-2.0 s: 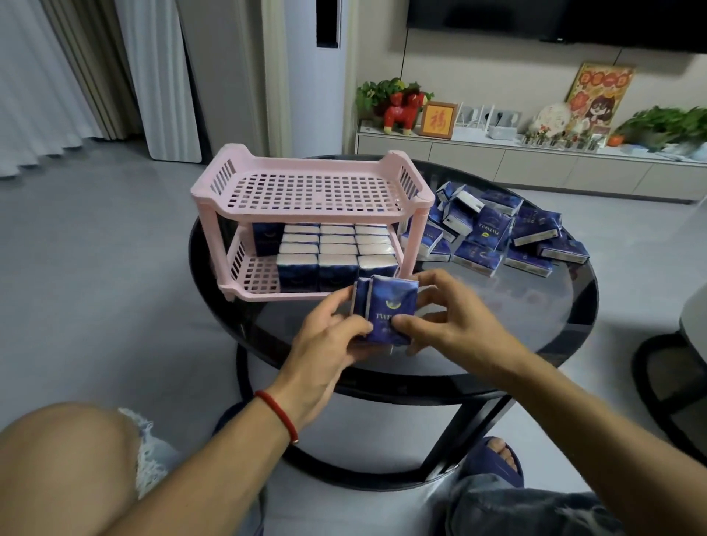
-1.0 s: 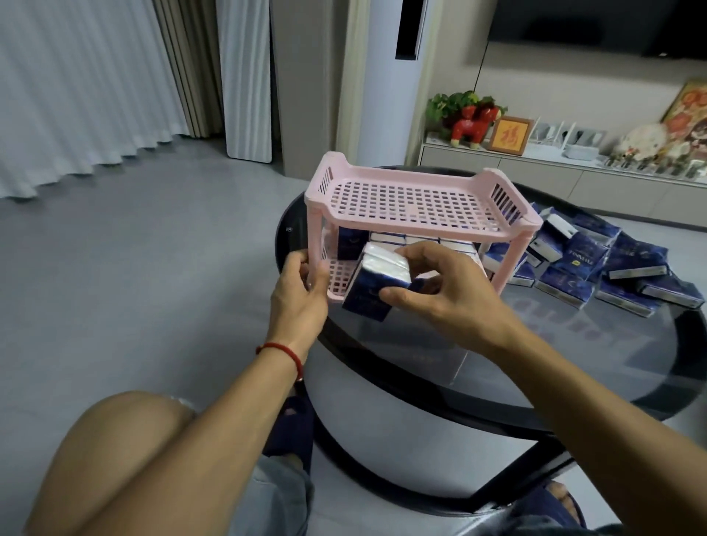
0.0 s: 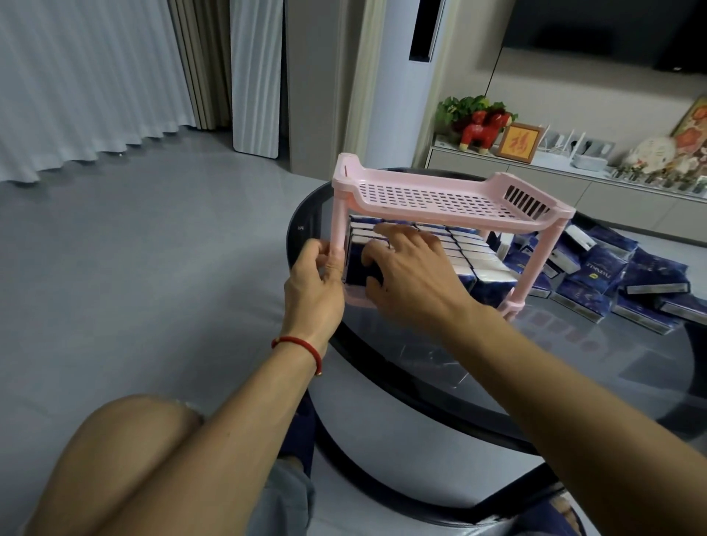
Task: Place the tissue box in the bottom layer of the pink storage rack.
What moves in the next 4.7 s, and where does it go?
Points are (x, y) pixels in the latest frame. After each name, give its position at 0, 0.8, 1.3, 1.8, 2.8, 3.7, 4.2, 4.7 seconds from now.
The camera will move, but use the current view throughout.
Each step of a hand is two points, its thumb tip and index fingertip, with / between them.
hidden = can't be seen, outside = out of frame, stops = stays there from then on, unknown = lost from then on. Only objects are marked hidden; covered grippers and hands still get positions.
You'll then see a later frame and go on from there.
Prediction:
blue tissue pack: (581, 300) (581, 300) (581, 300) (581, 300) (557, 370) (532, 354) (504, 355) (495, 337)
blue tissue pack: (685, 307) (685, 307) (685, 307) (685, 307) (682, 305) (645, 356) (548, 374) (505, 357)
left hand: (335, 243)/(335, 247) (335, 246)/(337, 251) (340, 276)/(322, 264) (464, 355)/(480, 327) (564, 359)/(558, 334) (538, 360)/(534, 320) (562, 381)/(541, 325) (510, 376)/(503, 321)
right hand: (368, 278)/(368, 259) (368, 297)/(365, 279) (506, 357)/(495, 343) (579, 326)/(586, 311) (701, 338)/(694, 301) (688, 324)/(636, 339) (548, 323)/(545, 323) (512, 361)/(509, 315)

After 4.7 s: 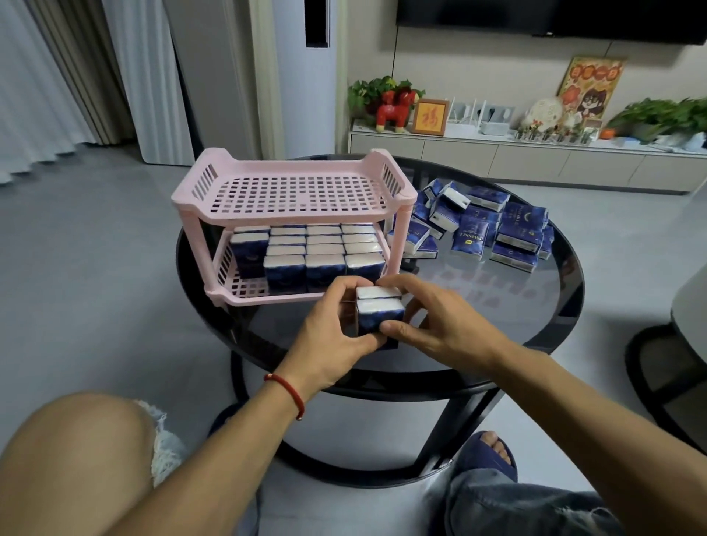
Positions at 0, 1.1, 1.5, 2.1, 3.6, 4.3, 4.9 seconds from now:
pink two-tier storage rack: (296, 223) (311, 214) (314, 203) (311, 202) (302, 204) (306, 200) (315, 204)
blue tissue pack: (378, 303) (269, 271) (242, 244) (243, 253) (237, 231) (237, 231) hidden
blue tissue pack: (380, 319) (265, 287) (238, 256) (241, 263) (240, 253) (240, 253) hidden
blue tissue pack: hidden hidden hidden hidden hidden (377, 284) (241, 255)
left hand: (387, 337)/(373, 287) (206, 254)/(213, 261) (202, 246)/(211, 252) (201, 237)/(210, 246) stops
right hand: (382, 322)/(379, 280) (270, 287)/(269, 248) (239, 248)/(243, 212) (246, 259)/(240, 238) (408, 257)/(406, 228) (382, 264)/(376, 276) (255, 248)/(242, 230)

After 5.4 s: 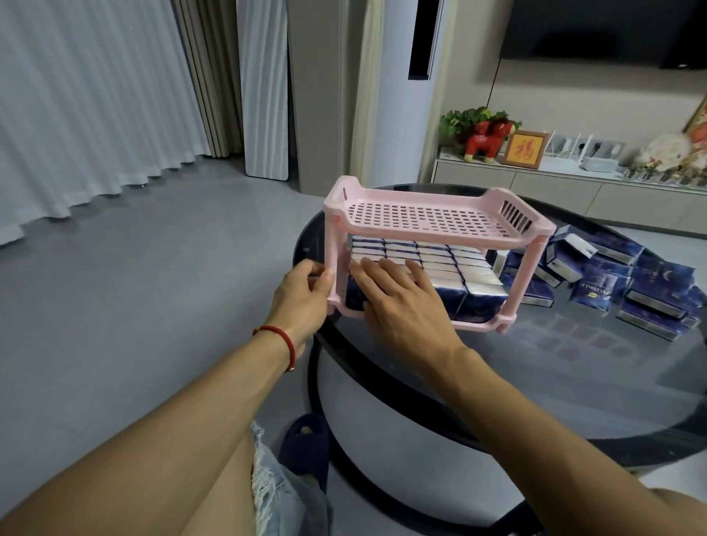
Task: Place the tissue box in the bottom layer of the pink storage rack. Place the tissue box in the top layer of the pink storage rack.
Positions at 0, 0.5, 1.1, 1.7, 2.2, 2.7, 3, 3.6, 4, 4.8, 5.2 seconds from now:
pink two-tier storage rack: (431, 243) (420, 251) stops
blue tissue pack: (651, 320) (651, 320) (651, 320) (651, 320) (624, 358) (615, 366) (612, 366) (589, 345) (588, 353) (529, 179) (519, 179)
blue tissue pack: (658, 298) (658, 298) (658, 298) (658, 298) (658, 298) (654, 314) (697, 345) (633, 366) (623, 381) (601, 189) (604, 184)
left hand: (328, 267)/(331, 269) (325, 275)/(328, 274) (468, 336)/(472, 326) (594, 356)/(607, 339) (629, 369)/(625, 338) (611, 378)/(594, 341) (604, 381)/(596, 354) (573, 385)/(561, 329) (555, 393)/(553, 342) (483, 222)/(487, 181) (480, 219)/(488, 177)
right hand: (372, 306)/(361, 266) (388, 321)/(373, 275) (517, 325)/(509, 325) (651, 340)/(654, 312) (635, 361)/(621, 348) (648, 321)/(657, 327) (700, 324)/(665, 337) (586, 363)/(581, 318) (548, 385)/(553, 345) (545, 271)/(538, 262) (547, 286)/(540, 282)

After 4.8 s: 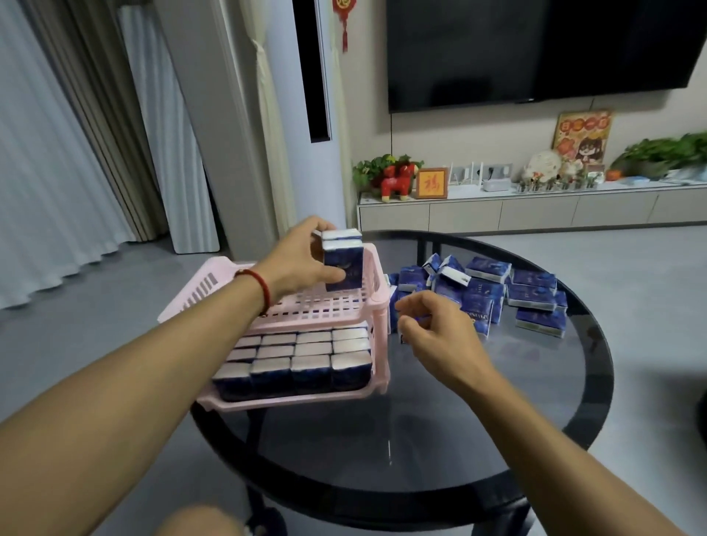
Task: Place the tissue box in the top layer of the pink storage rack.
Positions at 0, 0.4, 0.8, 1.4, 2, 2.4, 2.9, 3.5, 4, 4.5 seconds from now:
blue tissue pack: (344, 265) (343, 262) (338, 249) stops
blue tissue pack: (417, 328) (417, 328) (417, 328) (441, 372) (384, 312) (333, 266) (342, 268) (344, 271) (341, 296) (341, 296)
blue tissue pack: (477, 315) (477, 315) (477, 315) (477, 315) (477, 315) (477, 315) (477, 315) (477, 315) (473, 335) (456, 451)
left hand: (340, 281)/(336, 243) (343, 277)/(342, 237) (344, 279)/(332, 218) (402, 369)/(420, 347) (368, 298)/(360, 271) (315, 259)/(326, 238) (334, 274)/(339, 235) (340, 271)/(332, 225) (423, 379)/(449, 351) (458, 401)/(456, 358)
right hand: (403, 317)/(396, 309) (418, 326)/(411, 325) (429, 347)/(421, 318) (442, 381)/(453, 359) (375, 350)/(409, 313) (427, 304)/(426, 286) (440, 317)/(437, 297) (484, 349)/(490, 326) (469, 346)/(476, 340) (477, 374)/(463, 383)

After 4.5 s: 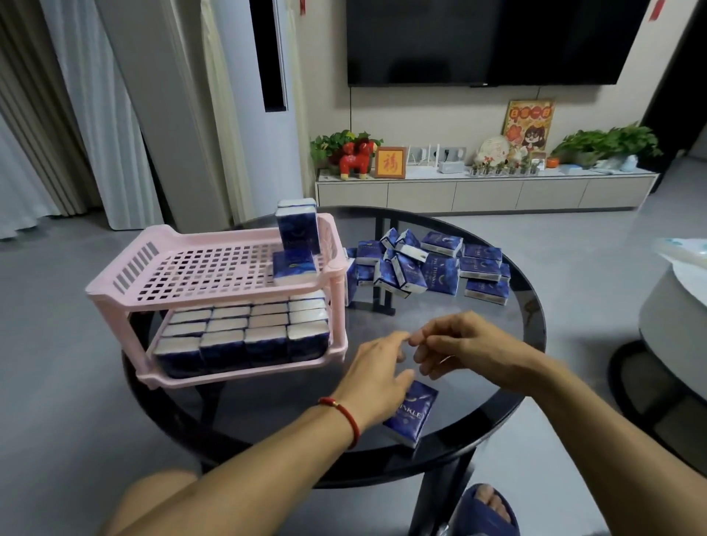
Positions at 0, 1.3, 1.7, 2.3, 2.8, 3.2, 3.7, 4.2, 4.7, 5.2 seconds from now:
blue tissue pack: (294, 265) (287, 237) (283, 213) (288, 213) stops
blue tissue pack: (410, 411) (365, 233) (304, 245) (306, 247) (303, 244) stops
left hand: (413, 364)/(411, 325) (281, 221)/(285, 238) (280, 200)/(272, 219) (298, 272)/(280, 194) (308, 273)/(275, 192) (311, 272)/(291, 209) (306, 275)/(297, 206) (302, 264)/(296, 208) (305, 263)/(278, 187) (301, 256)/(284, 182)
right hand: (431, 339)/(417, 348) (369, 235)/(370, 202) (304, 243)/(296, 209) (303, 264)/(295, 192) (298, 258)/(304, 185) (310, 254)/(304, 193) (321, 225)/(335, 182) (346, 232)/(347, 207) (298, 231)/(291, 198) (308, 226)/(313, 185)

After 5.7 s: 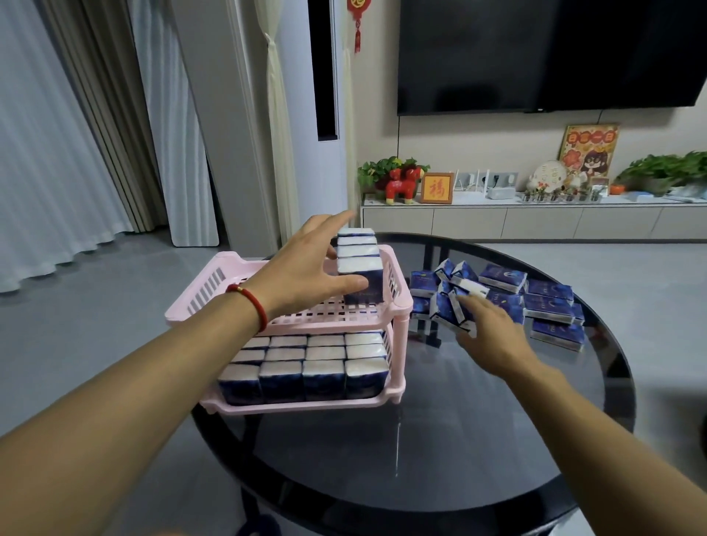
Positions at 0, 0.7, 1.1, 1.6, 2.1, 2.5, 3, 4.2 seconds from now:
blue tissue pack: (360, 281) (360, 277) (357, 275) (355, 276) (355, 276) (355, 275) hidden (358, 255)
pair of blue tissue packs: (464, 306) (464, 324) (446, 304) (450, 330) (465, 324) (410, 243) (361, 283) (362, 286)
left hand: (366, 277)/(354, 207) (356, 270)/(357, 246) (354, 269)/(350, 241) (346, 273)/(349, 241) (345, 272)/(347, 238) (339, 273)/(347, 237) (359, 305)/(353, 237) (359, 305)/(340, 231)
right hand: (458, 333)/(457, 296) (458, 335)/(462, 316) (435, 323)/(450, 289) (439, 350)/(456, 304) (482, 302)/(455, 287) (417, 236)/(414, 207) (360, 284)/(354, 248) (369, 259)/(375, 228)

